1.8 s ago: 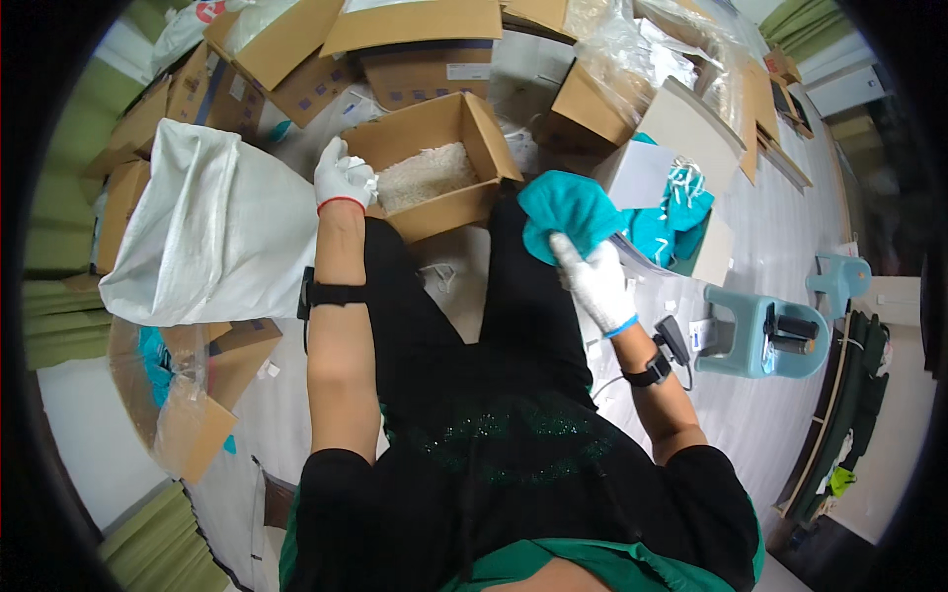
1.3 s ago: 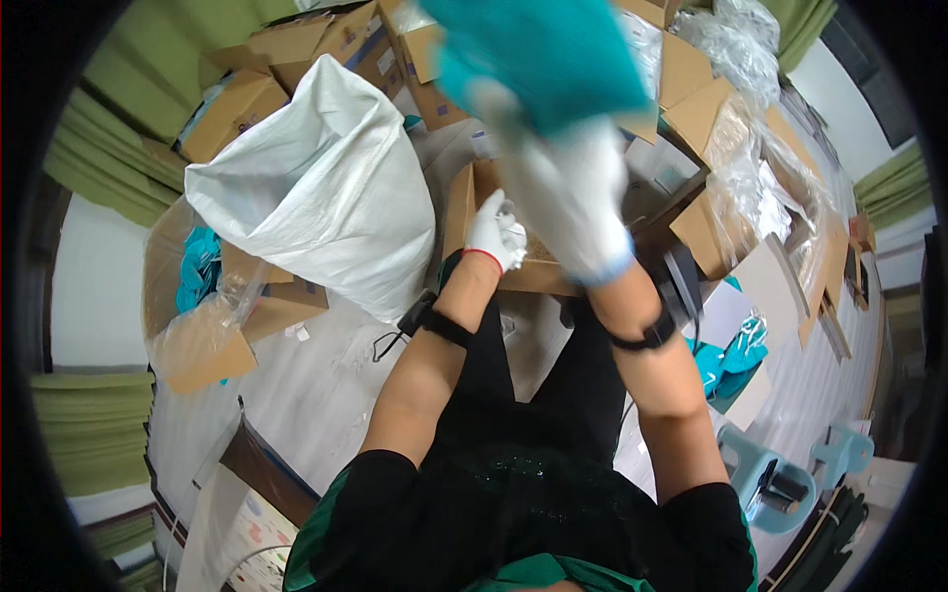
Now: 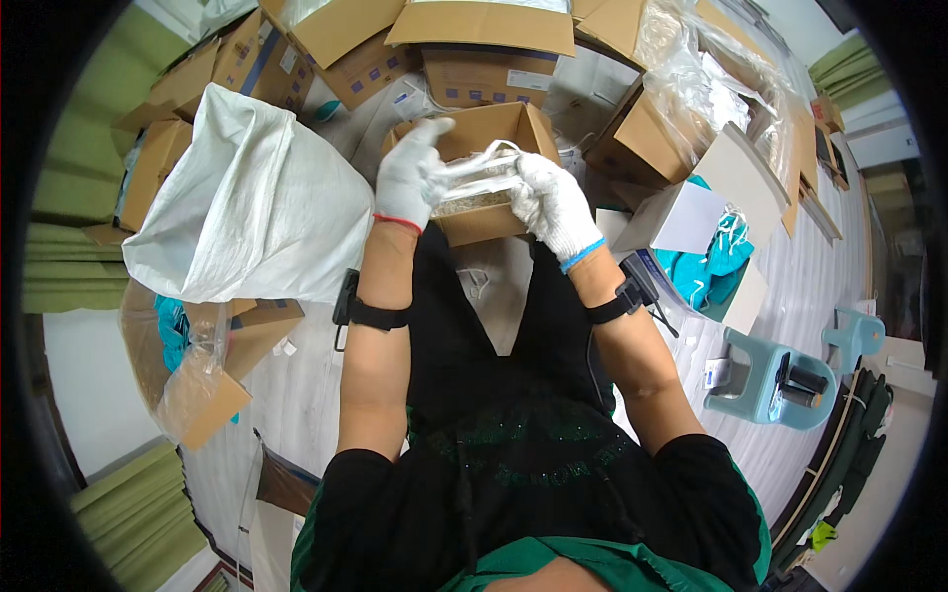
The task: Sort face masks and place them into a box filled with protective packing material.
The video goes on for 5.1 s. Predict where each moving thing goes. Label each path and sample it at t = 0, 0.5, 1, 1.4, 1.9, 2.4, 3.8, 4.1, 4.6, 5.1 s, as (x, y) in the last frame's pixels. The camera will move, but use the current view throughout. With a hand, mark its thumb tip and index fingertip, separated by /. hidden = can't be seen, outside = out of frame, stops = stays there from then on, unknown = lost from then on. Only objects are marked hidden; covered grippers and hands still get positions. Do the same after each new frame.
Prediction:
white elastic mask straps: (480, 175) (494, 178) (494, 192) (504, 209) (521, 218) (531, 213) (514, 251) (490, 237) (460, 199) hidden
left hand: (434, 118)/(448, 123) (483, 170)/(494, 189) (499, 169)/(502, 191) (501, 171)/(510, 186) (515, 165)/(521, 184) (524, 161)/(524, 171) (501, 183)/(505, 212) (486, 190)/(481, 217) (448, 151)/(447, 176) (384, 157)/(397, 174)
right hand: (523, 161)/(506, 158) (509, 182)/(499, 184) (500, 196)/(500, 210) (505, 213)/(503, 225) (525, 194)/(516, 212) (539, 206)/(529, 237) (510, 233)/(510, 241) (490, 232)/(491, 241) (463, 202)/(464, 215) (480, 190)/(472, 194)

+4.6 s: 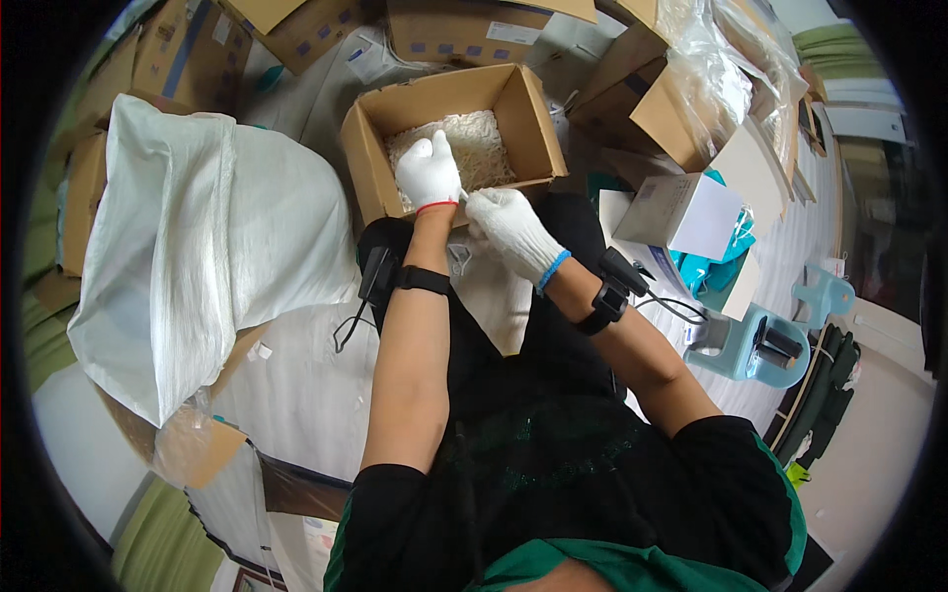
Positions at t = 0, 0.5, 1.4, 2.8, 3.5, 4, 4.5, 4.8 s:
teal face mask: hidden hidden hidden (734, 243) (734, 220) (748, 217) (755, 210) (744, 206)
teal face mask: hidden hidden hidden (735, 285) (721, 279) (767, 300) (773, 232) hidden
white elastic mask straps: hidden hidden hidden hidden (736, 235) (756, 247) (713, 262) (729, 306)
left hand: (440, 132)/(439, 162) (357, 141)/(375, 161) (515, 138)/(516, 130) (714, 275)/(699, 254) (723, 221)/(729, 202) (748, 225)/(751, 206) (744, 224)/(744, 208) (730, 189)/(727, 182)
right hand: (471, 205)/(474, 222) (479, 177)/(468, 181) (664, 277)/(648, 276) (763, 278)/(755, 272) (735, 278)/(743, 269) (781, 289)/(781, 273) (770, 242)/(762, 237) (767, 247)/(761, 257)

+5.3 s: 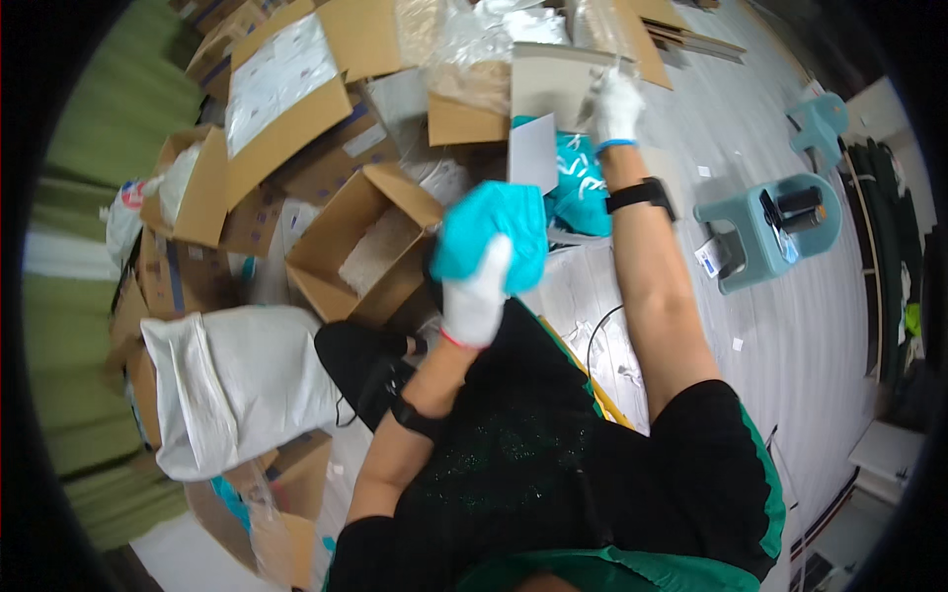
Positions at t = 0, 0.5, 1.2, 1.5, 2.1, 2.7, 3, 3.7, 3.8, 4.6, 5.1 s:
teal face mask: (492, 234) (425, 200) (344, 235) (371, 334) hidden hidden hidden hidden hidden hidden hidden
white elastic mask straps: (503, 252) (465, 279) (382, 231) (381, 177) (292, 273) (312, 245) (348, 338) (419, 267) (391, 297) (387, 257) (381, 261)
left hand: (500, 235)/(495, 208) (373, 225)/(425, 215) (347, 222)/(345, 230) (339, 315)/(339, 314) (173, 389)/(155, 388) (325, 266)/(354, 286) (370, 373)/(385, 368) (271, 352)/(280, 362) (317, 245)/(347, 243) (373, 254)/(412, 253) (358, 247)/(371, 256)
right hand: (596, 70)/(580, 74) (457, 185)/(458, 182) (374, 214)/(384, 218) (385, 121)/(383, 138) (254, 175)/(251, 203) (273, 173)/(286, 195) (347, 348)/(380, 334) (383, 206)/(397, 222) (320, 122)/(378, 172) (335, 136)/(366, 168) (329, 169)/(357, 199)

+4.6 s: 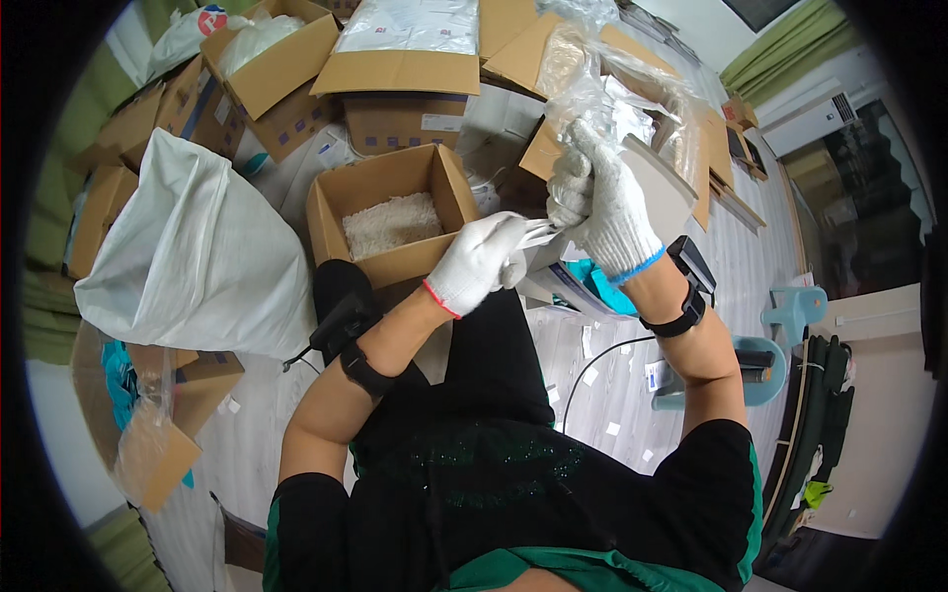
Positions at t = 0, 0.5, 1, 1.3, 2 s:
white elastic mask straps: (539, 231) (529, 231) (506, 248) (502, 385) hidden
left hand: (520, 221)/(543, 241) (499, 206)/(504, 221) (524, 273)/(515, 291) (486, 409)/(483, 407) (348, 275)/(352, 284)
right hand: (580, 123)/(591, 164) (554, 138)/(565, 176) (514, 231)/(527, 230) (522, 412)/(538, 394) (524, 246)/(519, 247)

